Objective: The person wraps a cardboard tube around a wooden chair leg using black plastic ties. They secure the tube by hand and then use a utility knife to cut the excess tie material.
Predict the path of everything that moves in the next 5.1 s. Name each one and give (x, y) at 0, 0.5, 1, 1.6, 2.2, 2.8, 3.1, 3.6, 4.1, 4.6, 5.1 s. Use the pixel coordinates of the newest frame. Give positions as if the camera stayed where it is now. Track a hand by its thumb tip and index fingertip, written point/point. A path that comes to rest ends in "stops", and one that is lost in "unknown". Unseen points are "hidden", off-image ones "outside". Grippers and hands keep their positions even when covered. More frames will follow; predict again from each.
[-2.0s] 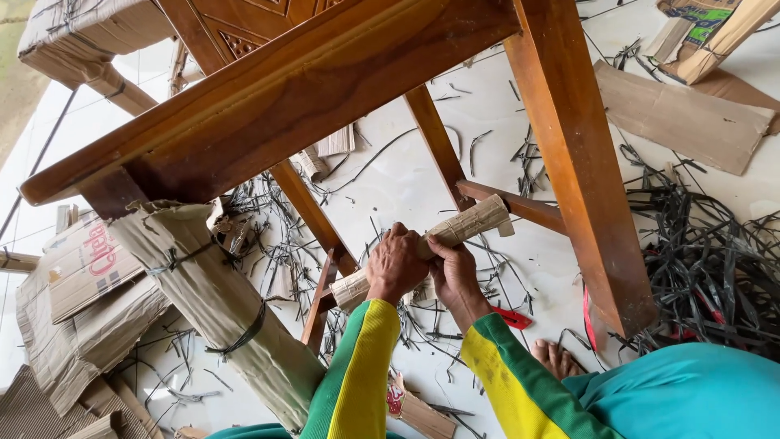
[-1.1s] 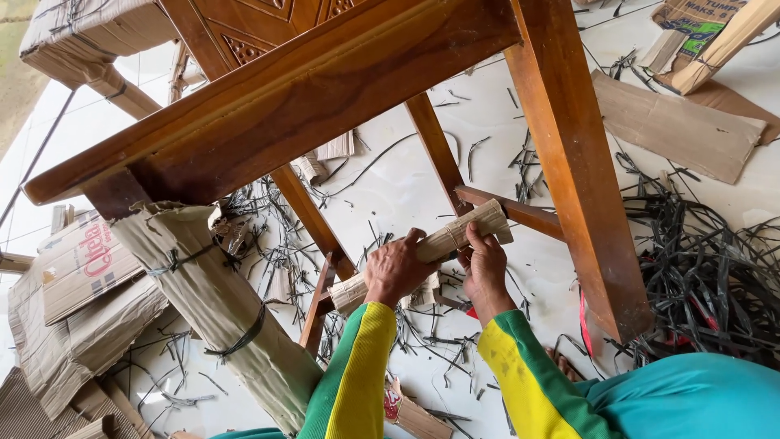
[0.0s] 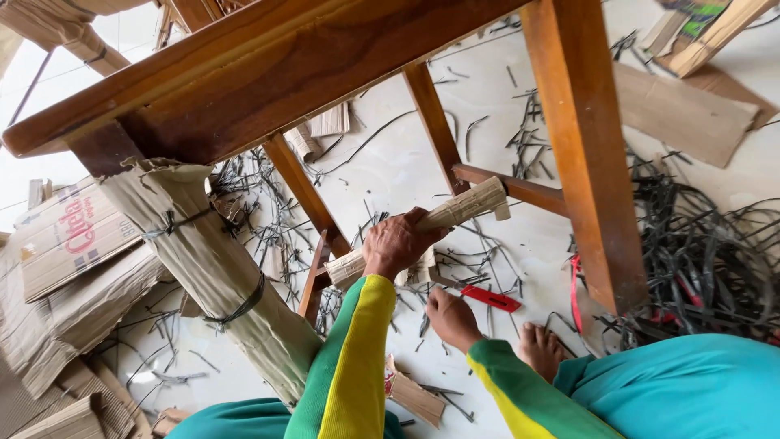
rolled cardboard tube: (417, 232) (417, 234) (418, 238) (411, 237) (411, 237) (408, 238) (402, 239) stops
black plastic tie: hidden (474, 263) (526, 244) (489, 216) (490, 256) (485, 226) (485, 221) (488, 212) (482, 225) (476, 219) (489, 218)
left hand: (445, 230)/(429, 221) (435, 234)/(433, 218) (463, 239)/(471, 196) (486, 252)/(488, 266) (443, 259)/(457, 221) (495, 196)/(479, 197) (484, 213)/(475, 194) (474, 214)/(475, 184) (481, 224)/(480, 189) (476, 222)/(471, 193) (482, 212)/(473, 193)
right hand: (429, 304)/(431, 306) (478, 255)/(457, 230) (522, 234)/(504, 214) (490, 234)/(475, 232) (512, 185)/(499, 193) (481, 230)/(480, 236) (490, 228)/(479, 227) (505, 213)/(496, 200) (483, 217)/(477, 206) (476, 218)/(474, 219) (494, 220)/(509, 219)

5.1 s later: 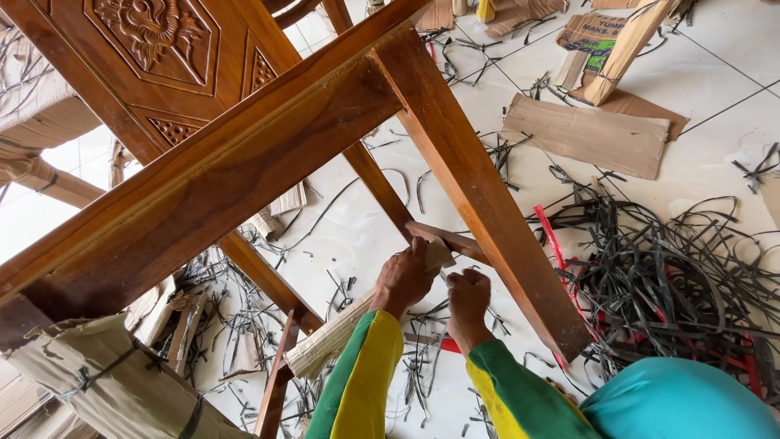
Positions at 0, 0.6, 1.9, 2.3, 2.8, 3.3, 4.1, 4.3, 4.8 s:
black plastic tie: (442, 274) (437, 267) (439, 271) (437, 271) (447, 279) (436, 263) (428, 251) stops
left hand: (433, 271)/(422, 253) (431, 273)/(424, 247) (439, 268)/(428, 247) (439, 286)/(431, 238) (440, 264)/(431, 246) (440, 267)/(415, 235) (417, 244)/(423, 251) (418, 241)/(412, 255) (413, 242)/(418, 251)
right hand: (448, 275)/(463, 271) (447, 259)/(447, 254) (444, 269)/(441, 268) (440, 273)/(432, 268) (456, 291)/(447, 292) (441, 265)/(433, 274) (440, 272)/(433, 275) (437, 277)/(432, 278) (433, 279)/(431, 275)

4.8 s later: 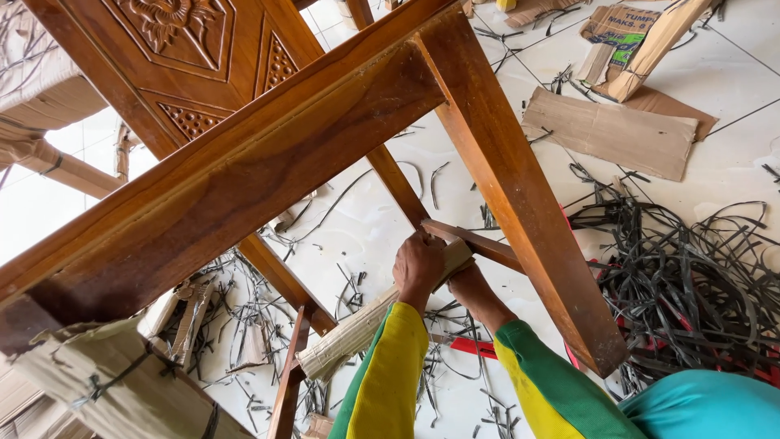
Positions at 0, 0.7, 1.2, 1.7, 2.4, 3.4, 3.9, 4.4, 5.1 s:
rolled cardboard tube: (380, 312) (371, 318) stops
black plastic tie: (440, 250) (434, 239) (419, 241) (425, 270) (422, 263) (413, 269) (416, 264) (417, 272) (420, 271)
left hand: (430, 240)/(435, 249) (439, 243)/(443, 244) (436, 255)/(443, 255) (446, 241)/(449, 243) (433, 237)/(435, 243) (443, 249)/(439, 244) stops
right hand: (447, 277)/(445, 272) (451, 244)/(451, 251) (419, 244)/(419, 238) (442, 246)/(425, 237) (443, 242)/(449, 242) (434, 259)/(437, 260) (443, 257)/(447, 236) (447, 257)/(447, 245) (446, 254)/(448, 254)

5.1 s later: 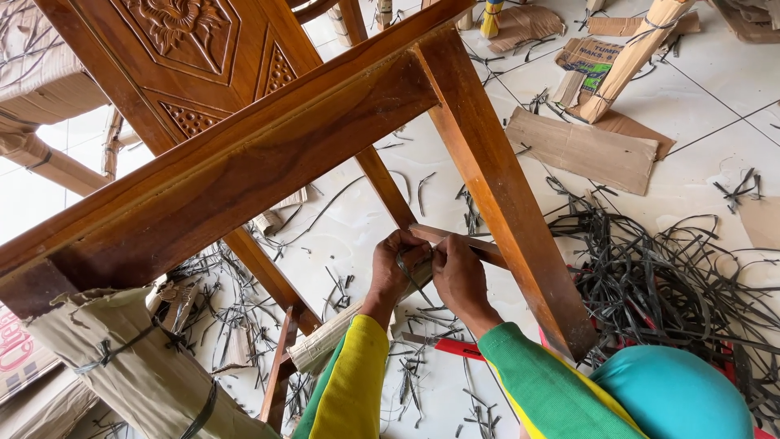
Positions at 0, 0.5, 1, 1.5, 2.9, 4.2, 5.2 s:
black plastic tie: (411, 271) (420, 269) (425, 260) (428, 252) (451, 249) (458, 259) (438, 253)
left hand: (433, 248)/(425, 243) (417, 244)/(414, 241) (408, 242)/(415, 235) (409, 225)/(415, 248) (442, 257)/(451, 255) (439, 257)/(443, 252) (438, 251)/(437, 247)
right hand: (435, 254)/(437, 254) (448, 263)/(445, 255) (441, 271)/(440, 269) (440, 267)/(445, 273) (446, 262)/(446, 267) (460, 289)/(471, 266) (440, 258)/(448, 247)

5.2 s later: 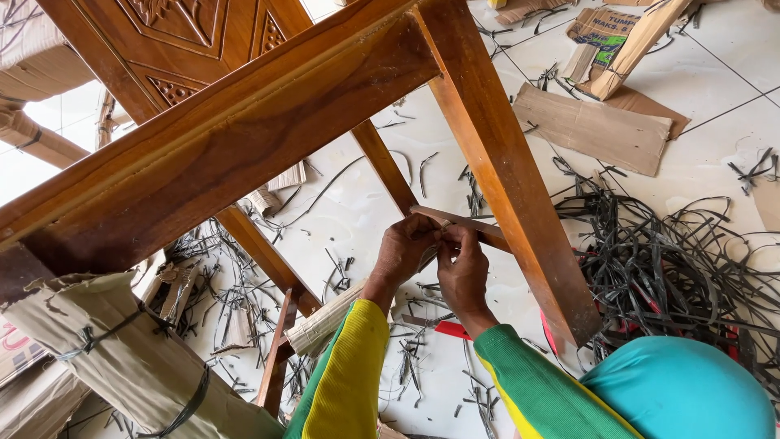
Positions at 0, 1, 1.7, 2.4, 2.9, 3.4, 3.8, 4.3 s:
left hand: (440, 235)/(438, 230) (434, 245)/(430, 211) (436, 249)/(433, 214) (430, 245)/(429, 207) (427, 241)/(432, 232) (435, 242)/(434, 240) (418, 228)/(421, 234) (430, 225)/(430, 230)
right hand: (442, 242)/(450, 231) (440, 242)/(441, 240) (444, 237)/(450, 238) (437, 247)/(438, 246) (441, 244)/(434, 246) (443, 236)/(437, 240) (453, 247)/(452, 249) (452, 254)/(443, 257)

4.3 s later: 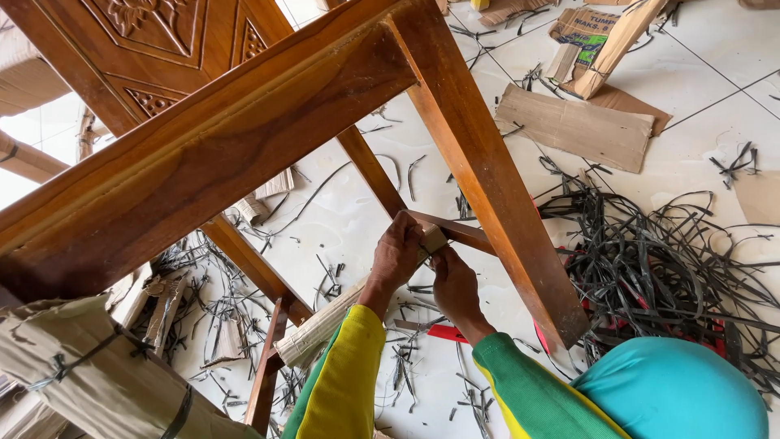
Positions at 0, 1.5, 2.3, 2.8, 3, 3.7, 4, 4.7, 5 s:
rolled cardboard tube: (353, 301) (377, 319) (376, 317) (369, 322) stops
red utility knife: (445, 333) (445, 333) (440, 346) (471, 355) (466, 325) (432, 292) (429, 284) (468, 320) hidden
left hand: (417, 228)/(418, 233) (406, 265)/(415, 251) (399, 265)/(406, 257) (406, 254)/(404, 261) (405, 251)/(404, 259) (403, 255)/(405, 258) (404, 259)/(405, 260) (365, 266)/(365, 262) (385, 280)/(384, 279)
right hand: (441, 257)/(432, 260) (396, 349)/(393, 360) (467, 356)/(461, 341) (465, 350)/(465, 367) (454, 349)/(468, 347) (422, 300)/(419, 299) (416, 291)/(414, 294) (469, 344)/(476, 340) (422, 319)/(419, 299)

